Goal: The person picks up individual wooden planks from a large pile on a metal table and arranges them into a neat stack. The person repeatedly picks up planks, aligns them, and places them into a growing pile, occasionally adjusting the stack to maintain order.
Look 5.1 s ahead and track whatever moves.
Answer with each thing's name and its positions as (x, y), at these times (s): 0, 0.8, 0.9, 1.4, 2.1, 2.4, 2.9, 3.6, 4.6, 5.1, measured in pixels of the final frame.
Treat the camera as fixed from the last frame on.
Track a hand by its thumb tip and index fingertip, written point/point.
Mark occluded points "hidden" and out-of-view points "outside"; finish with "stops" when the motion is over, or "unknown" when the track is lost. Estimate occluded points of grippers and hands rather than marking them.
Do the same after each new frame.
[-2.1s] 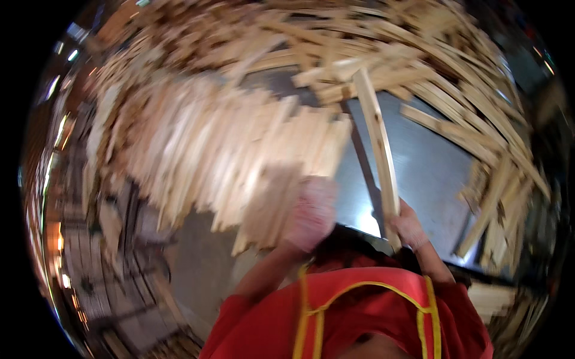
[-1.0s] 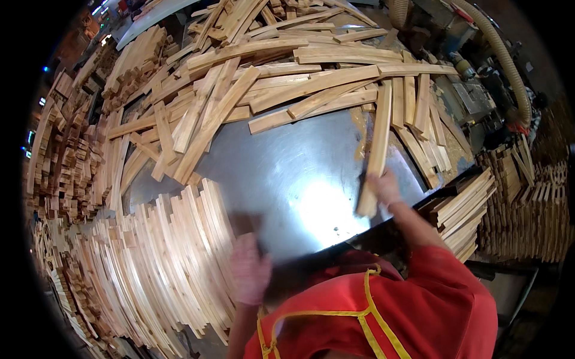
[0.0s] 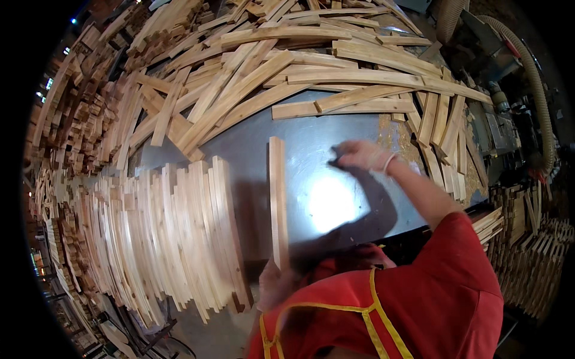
wooden plank: (279, 206) (237, 222) (239, 215) hidden hidden hidden hidden hidden hidden hidden
wooden plank: (359, 95) (365, 97) (365, 103) (250, 171) (238, 229) (238, 229) hidden hidden hidden hidden
wooden plank: hidden hidden hidden hidden (325, 97) (329, 97) (319, 183) (242, 211) hidden hidden
wooden plank: (235, 101) (235, 101) (235, 101) (235, 101) (235, 101) (215, 113) (256, 166) (231, 214) hidden hidden
wooden plank: hidden hidden hidden hidden hidden hidden hidden (333, 98) (275, 131) (217, 276)
left hand: (291, 269)/(287, 256) (244, 258)/(236, 242) (244, 257)/(237, 240) (273, 249)/(243, 223) (167, 256)/(146, 242) (187, 183)/(167, 166) (254, 236)/(248, 231) (262, 266)/(244, 247) (279, 244)/(265, 225) (232, 259)/(223, 246)
right hand: (338, 162)/(337, 150) (357, 107)/(354, 91) (363, 112)/(359, 98) (241, 127)/(247, 129) (341, 146)/(352, 128) (353, 137)/(362, 119) (312, 203)/(320, 178) (362, 169)/(372, 157) (335, 140)/(336, 130) (310, 238)/(281, 221)

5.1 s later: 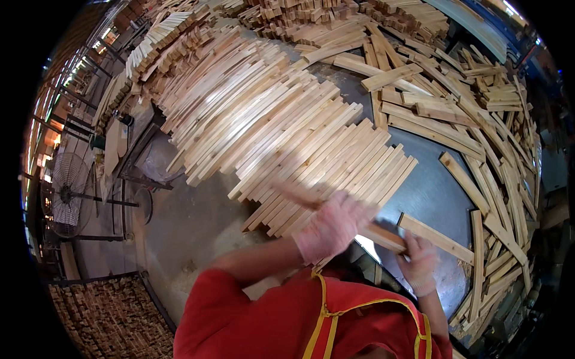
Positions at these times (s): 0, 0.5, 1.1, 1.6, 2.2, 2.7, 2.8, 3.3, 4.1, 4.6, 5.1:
wooden plank: (438, 238) (430, 235) (431, 260) (398, 216) (369, 201) hidden hidden hidden hidden hidden hidden
wooden plank: (346, 220) (257, 127) hidden hidden hidden hidden hidden hidden hidden hidden hidden
wooden plank: (477, 265) (477, 265) (461, 262) (425, 222) (404, 216) hidden hidden hidden hidden hidden hidden
wooden plank: hidden (488, 213) (488, 213) (488, 213) (487, 209) (509, 312) (491, 347) outside hidden hidden hidden
wooden plank: hidden hidden hidden hidden (514, 251) (514, 251) (510, 256) (508, 231) (407, 209) (408, 204) (408, 204)
wooden plank: hidden hidden hidden hidden hidden hidden hidden hidden (521, 202) (519, 183) (486, 219)
left hand: (362, 220)/(365, 204) (250, 143)/(246, 120) (385, 264)/(399, 246) (358, 263)/(355, 248) (347, 247)/(358, 228) (444, 221)/(460, 201) (451, 222)/(466, 200) (455, 225)/(450, 214) (365, 248)/(373, 221) (363, 232)/(371, 219) (369, 236)/(381, 222)
right hand: (401, 258)/(407, 230) (429, 247)/(438, 228) (441, 265)/(452, 250) (425, 209)/(422, 212) (447, 213)/(465, 214) (469, 325)/(474, 319) (458, 354)/(461, 355) outside (385, 220)/(384, 213) (506, 203)/(516, 203) (462, 239)/(474, 235)

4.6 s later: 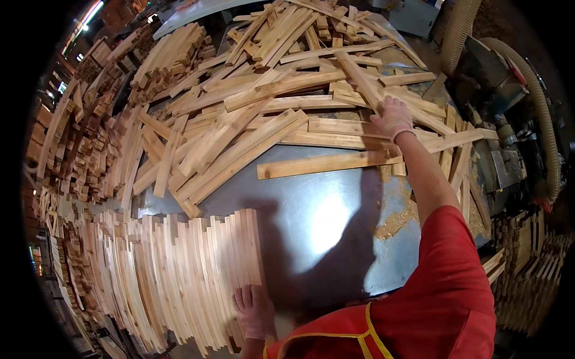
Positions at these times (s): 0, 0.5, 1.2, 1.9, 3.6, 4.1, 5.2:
wooden plank: (367, 88) (363, 167) (278, 269) hidden hidden hidden hidden
bundle of wooden planks: (225, 274) (225, 274) (225, 274) (246, 277) (276, 261) (217, 232) (245, 286)
wooden plank: (445, 142) (445, 142) (445, 142) (368, 179) (350, 211) (350, 211) (341, 205)
left hand: (263, 297)/(255, 287) (266, 301)/(259, 287) (235, 346)/(236, 345) (233, 317)/(219, 298) (245, 275)/(226, 271) (197, 305)/(139, 270) (252, 353)/(251, 348)
right hand: (376, 117)/(388, 103) (359, 208)/(372, 186) (289, 275)/(294, 252) (362, 187)/(367, 161) (290, 250)/(302, 235) (289, 264)/(303, 201) (339, 206)/(347, 204)

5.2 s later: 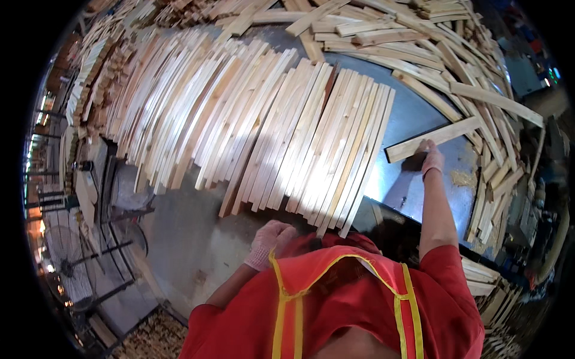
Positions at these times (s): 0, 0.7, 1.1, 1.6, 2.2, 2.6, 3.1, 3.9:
bundle of wooden planks: (337, 148) (340, 154) (345, 147) (317, 142) (318, 145) (340, 141) (341, 144) outside
wooden plank: (434, 139) (432, 123) (430, 108) stops
brown wooden plank: (319, 117) (319, 117) (321, 117) (259, 100) hidden hidden hidden hidden
left hand: (292, 228)/(288, 224) (287, 191)/(299, 191) (319, 140)/(312, 131) (244, 147)/(243, 134) (202, 207)/(198, 207) (289, 212)/(288, 207) (305, 184)/(286, 157) outside
right hand: (429, 140)/(431, 146) (359, 176)/(372, 156) (358, 176)/(375, 162) (342, 177)/(364, 160) (347, 174)/(368, 153) (383, 163)/(393, 146) (385, 162)/(387, 157) outside

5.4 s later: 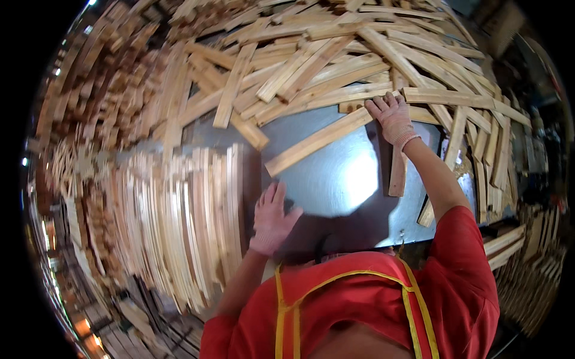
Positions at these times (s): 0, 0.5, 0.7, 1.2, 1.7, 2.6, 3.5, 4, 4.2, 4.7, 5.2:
wooden plank: (322, 138) (314, 167) (292, 171) (225, 206) (191, 230) hidden hidden hidden hidden hidden hidden
wooden plank: (447, 97) (400, 134) (371, 153) (371, 153) (387, 134) (330, 181) (240, 213) hidden hidden hidden hidden
wooden plank: (449, 162) (449, 162) (449, 162) (449, 162) (449, 162) (395, 192) (249, 213) hidden hidden hidden hidden
wooden plank: hidden hidden hidden hidden hidden hidden (352, 144) (326, 158) (323, 164) (294, 203) (261, 223)
wooden plank: hidden hidden hidden hidden hidden hidden hidden (372, 83) (349, 105) (323, 187) (268, 218)
left hand: (298, 210)/(280, 183) (296, 201)/(275, 179) (304, 241)/(285, 218) (242, 230)/(235, 208) (207, 251)/(186, 238) (306, 229)/(299, 209) (285, 240)/(264, 220) (310, 216)/(290, 195) (309, 216)/(291, 197) (298, 256)/(294, 242) (280, 255)/(256, 242)
right hand: (383, 120)/(371, 104) (384, 145)/(381, 117) (341, 185)/(339, 163) (265, 249)/(260, 221) (393, 117)/(408, 117) (393, 189)/(398, 172) (348, 147)/(355, 141) (396, 78)/(392, 60) (378, 113)/(379, 103) (330, 221)/(340, 188) (277, 239)/(280, 222)

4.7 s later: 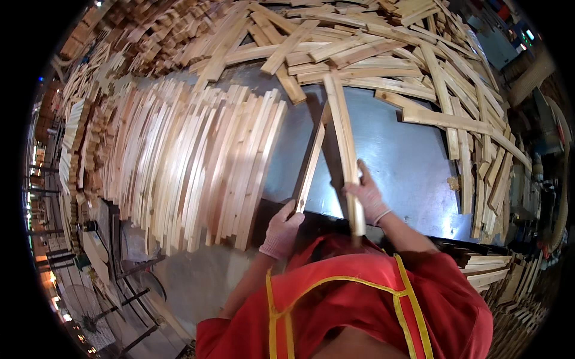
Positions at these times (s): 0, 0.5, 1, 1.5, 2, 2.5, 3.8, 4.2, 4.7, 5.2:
wooden plank: (312, 162) (273, 171) hidden hidden hidden hidden hidden hidden hidden hidden
wooden plank: (345, 153) (282, 168) (277, 173) (277, 173) (277, 173) hidden hidden hidden hidden hidden
wooden plank: hidden (408, 96) (409, 90) (377, 138) (324, 162) (279, 168) hidden hidden hidden hidden
wooden plank: hidden hidden hidden (463, 147) (368, 171) (297, 175) (297, 175) hidden hidden hidden
wooden plank: hidden hidden hidden hidden hidden hidden (327, 168) (298, 167) (293, 171) (293, 171)
wooden plank: hidden hidden hidden hidden hidden hidden (353, 180) (307, 164) (300, 173) (300, 173)
wooden plank: hidden hidden hidden hidden hidden (437, 142) (437, 142) (437, 142) (459, 129) hidden
wooden plank: hidden hidden hidden hidden hidden hidden hidden (384, 82) (384, 82) (371, 84)
left hand: (300, 215)/(297, 204) (280, 211)/(261, 189) (315, 196)/(304, 170) (346, 193)/(336, 161) (321, 211)/(309, 192) (288, 217)/(272, 192) (324, 205)/(317, 188) (295, 209)/(291, 183) (341, 217)/(339, 191) (374, 211)/(371, 185)
right hand: (344, 185)/(357, 163) (284, 191)/(290, 179) (391, 99)/(383, 86) (458, 140)/(469, 136) (361, 175)/(362, 166) (361, 140)/(364, 133) (353, 174)/(352, 169) (389, 132)/(403, 124) (431, 112)/(440, 99) (404, 93)/(402, 76)

